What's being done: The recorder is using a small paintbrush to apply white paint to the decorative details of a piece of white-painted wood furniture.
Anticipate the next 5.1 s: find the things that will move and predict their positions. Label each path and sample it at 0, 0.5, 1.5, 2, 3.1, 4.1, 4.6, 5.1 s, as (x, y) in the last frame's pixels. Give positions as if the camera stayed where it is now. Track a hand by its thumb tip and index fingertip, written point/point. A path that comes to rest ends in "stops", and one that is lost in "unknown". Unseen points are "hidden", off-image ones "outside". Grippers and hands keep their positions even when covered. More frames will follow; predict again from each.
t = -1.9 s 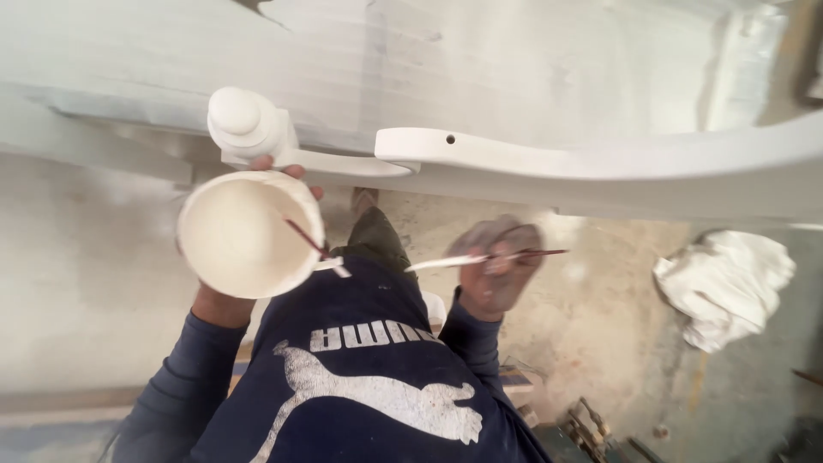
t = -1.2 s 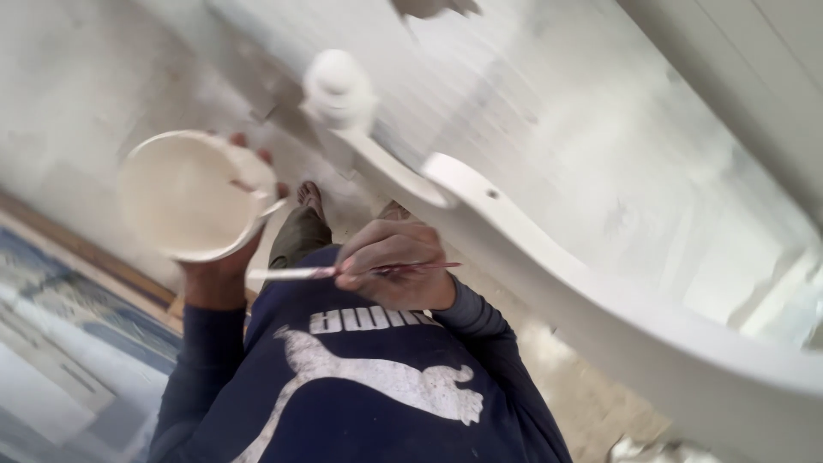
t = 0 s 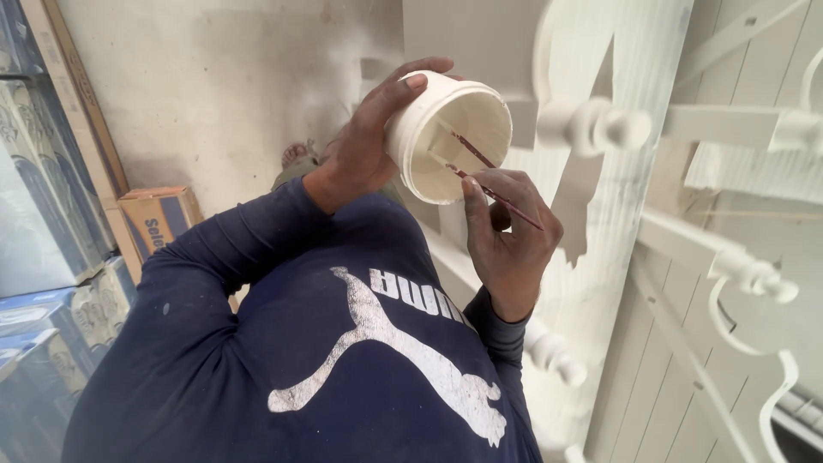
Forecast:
white plastic paint cup: (450, 138) outside outside outside outside outside outside outside
small red-handled paintbrush: (495, 197) (607, 60) outside (737, 26) outside outside outside outside
left hand: (412, 76)/(448, 64) outside outside outside outside outside outside outside
right hand: (469, 180)/(480, 175) (619, 46)/(613, 59) outside (765, 29)/(754, 38) outside outside outside outside

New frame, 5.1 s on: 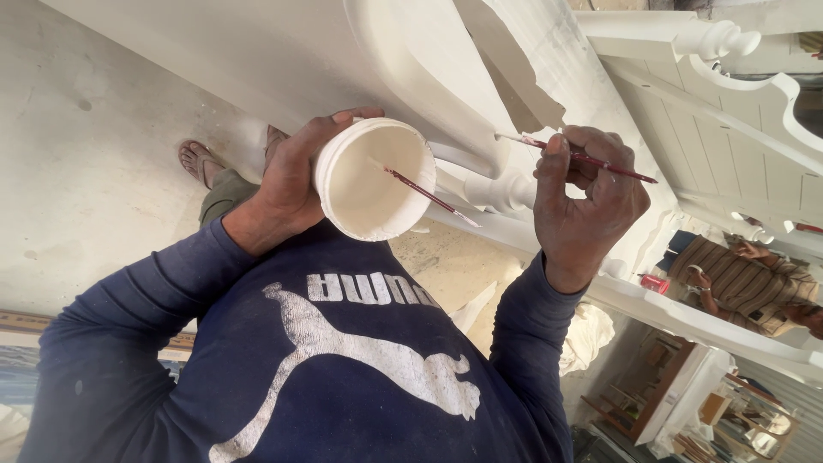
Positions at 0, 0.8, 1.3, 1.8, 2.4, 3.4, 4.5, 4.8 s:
white plastic paint cup: (374, 179) (389, 190) (393, 193) (399, 193) (397, 194) (396, 194) (401, 200) (407, 203)
small red-handled paintbrush: (576, 157) (589, 175) (597, 178) (603, 178) (604, 168) (601, 172) (614, 175) (655, 208)
left hand: (337, 122)/(378, 118) (357, 132)/(391, 134) (359, 139)/(397, 132) (365, 140)/(405, 132) (364, 139)/(404, 133) (361, 142)/(402, 134) (368, 146)/(410, 141) (373, 150)/(414, 145)
right hand: (558, 134)/(571, 132) (568, 149)/(582, 149) (578, 154)/(592, 153) (584, 154)/(599, 152) (583, 142)/(597, 142) (583, 146)/(596, 146) (602, 148)/(616, 144) (665, 199)/(665, 191)

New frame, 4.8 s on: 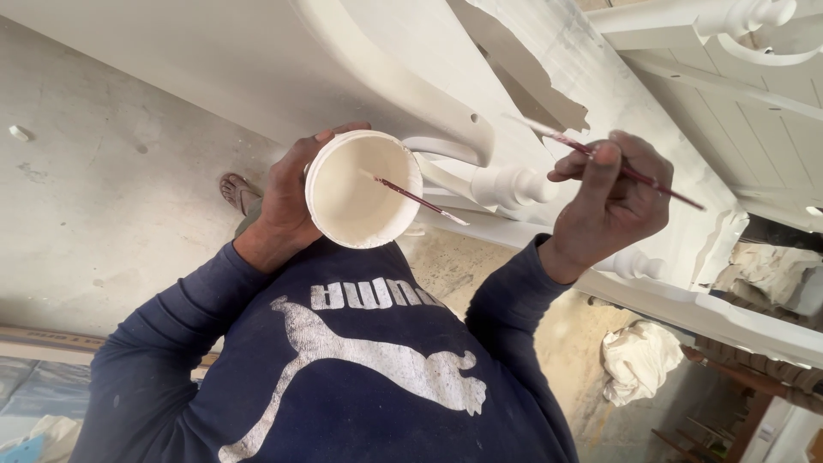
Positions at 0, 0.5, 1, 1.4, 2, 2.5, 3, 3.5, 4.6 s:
white plastic paint cup: (364, 188) (384, 200) (354, 204) (331, 213) (151, 227) outside outside hidden hidden
small red-handled paintbrush: (604, 161) (624, 82) (514, 30) (436, 114) (328, 233) (177, 215) outside hidden hidden
left hand: (319, 136)/(368, 132) (350, 156)/(380, 140) (308, 146)/(367, 137) (277, 157)/(342, 145) (96, 189)/(164, 147) outside outside unknown
right hand: (608, 148)/(615, 143) (565, 134)/(608, 104) (465, 33)/outside (641, 14)/outside (364, 285)/(331, 222) (177, 248)/(140, 208) outside unknown

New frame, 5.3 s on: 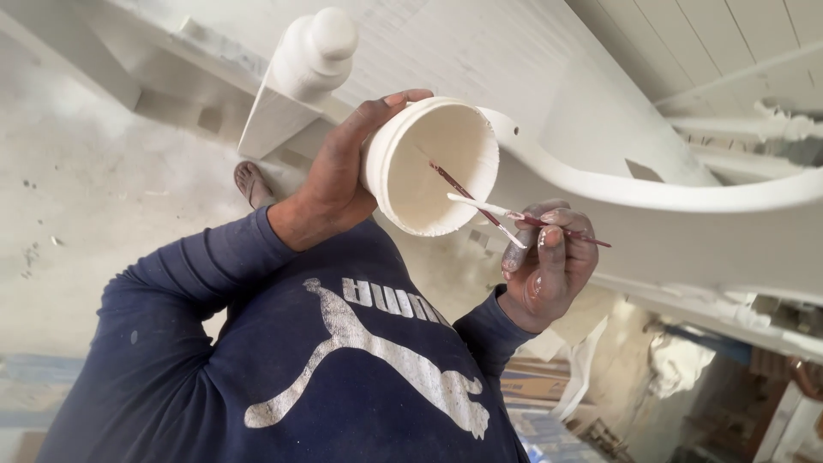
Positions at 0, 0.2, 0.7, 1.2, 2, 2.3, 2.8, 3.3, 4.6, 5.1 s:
white plastic paint cup: (431, 166) (437, 161) (423, 148) (408, 159) (405, 157) (408, 161) (410, 164) (409, 166) (407, 168) (398, 167)
small red-handled paintbrush: (529, 220) (534, 220) (587, 208) (586, 198) (589, 184) (596, 170) (588, 153) stops
left hand: (391, 103)/(434, 99) (402, 99)/(447, 99) (384, 85)/(433, 90) (369, 90)/(416, 102) (362, 91)/(409, 100) (370, 98)/(412, 104) (370, 104)/(413, 108) (369, 104)/(411, 108) (375, 107)/(413, 108) (364, 103)/(408, 107)
right hand: (557, 233)/(547, 216) (562, 235)/(554, 219) (608, 227)/(605, 209) (599, 204)/(597, 200) (587, 180)/(590, 178) (584, 160)/(587, 163) (569, 139)/(574, 141) (567, 140)/(573, 134) (569, 138)/(577, 124) (566, 138)/(572, 125)

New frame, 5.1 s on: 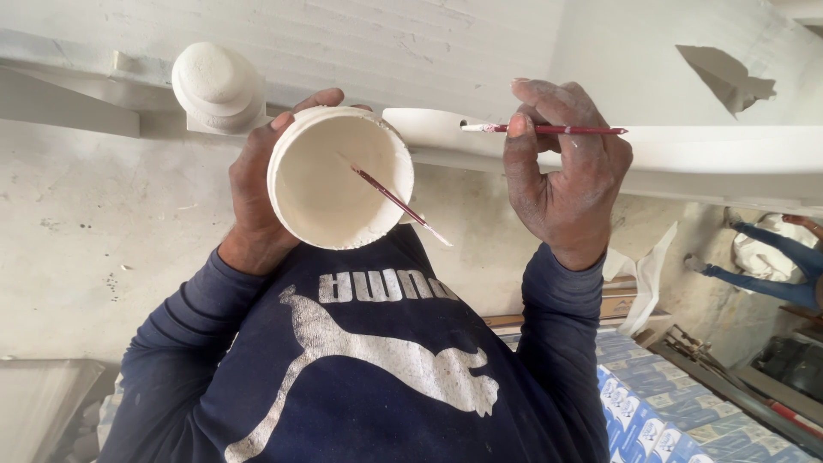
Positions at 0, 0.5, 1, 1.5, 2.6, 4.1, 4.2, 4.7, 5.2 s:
white plastic paint cup: (339, 177) (340, 178) (334, 183) (332, 183) (305, 181) outside outside hidden hidden
small red-handled paintbrush: (545, 129) (540, 131) (522, 134) (519, 112) outside hidden hidden hidden hidden
left hand: (272, 122)/(337, 100) (270, 123)/(340, 102) (270, 128)/(334, 108) (273, 129)/(331, 108) (237, 137)/(297, 105) outside outside unknown
right hand: (518, 110)/(522, 91) (513, 112)/(521, 87) (500, 114)/(510, 89) (500, 98)/(510, 75) outside unknown

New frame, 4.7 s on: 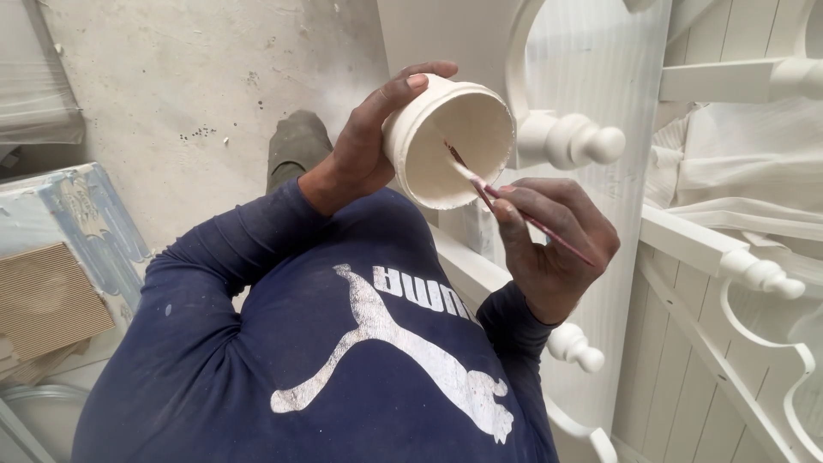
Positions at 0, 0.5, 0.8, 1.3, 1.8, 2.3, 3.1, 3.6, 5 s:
white plastic paint cup: (449, 141) outside outside (372, 51) (432, 78) (421, 62) (407, 59) (406, 48) (402, 39)
small red-handled paintbrush: (521, 212) (532, 1) outside (417, 117) (484, 152) (560, 173) (591, 150) (587, 131) (591, 80)
left hand: (414, 81)/(451, 72) outside outside outside/(407, 21) (450, 12)/(459, 45) (456, 13)/(458, 40) outside/(446, 53) outside/(446, 44) outside/(447, 35)
right hand: (492, 194)/(508, 187) outside outside (422, 127)/(436, 124) (505, 158)/(504, 152) (581, 180)/(580, 178) (602, 137)/(611, 157) (584, 111)/(602, 132) (587, 70)/(605, 65)

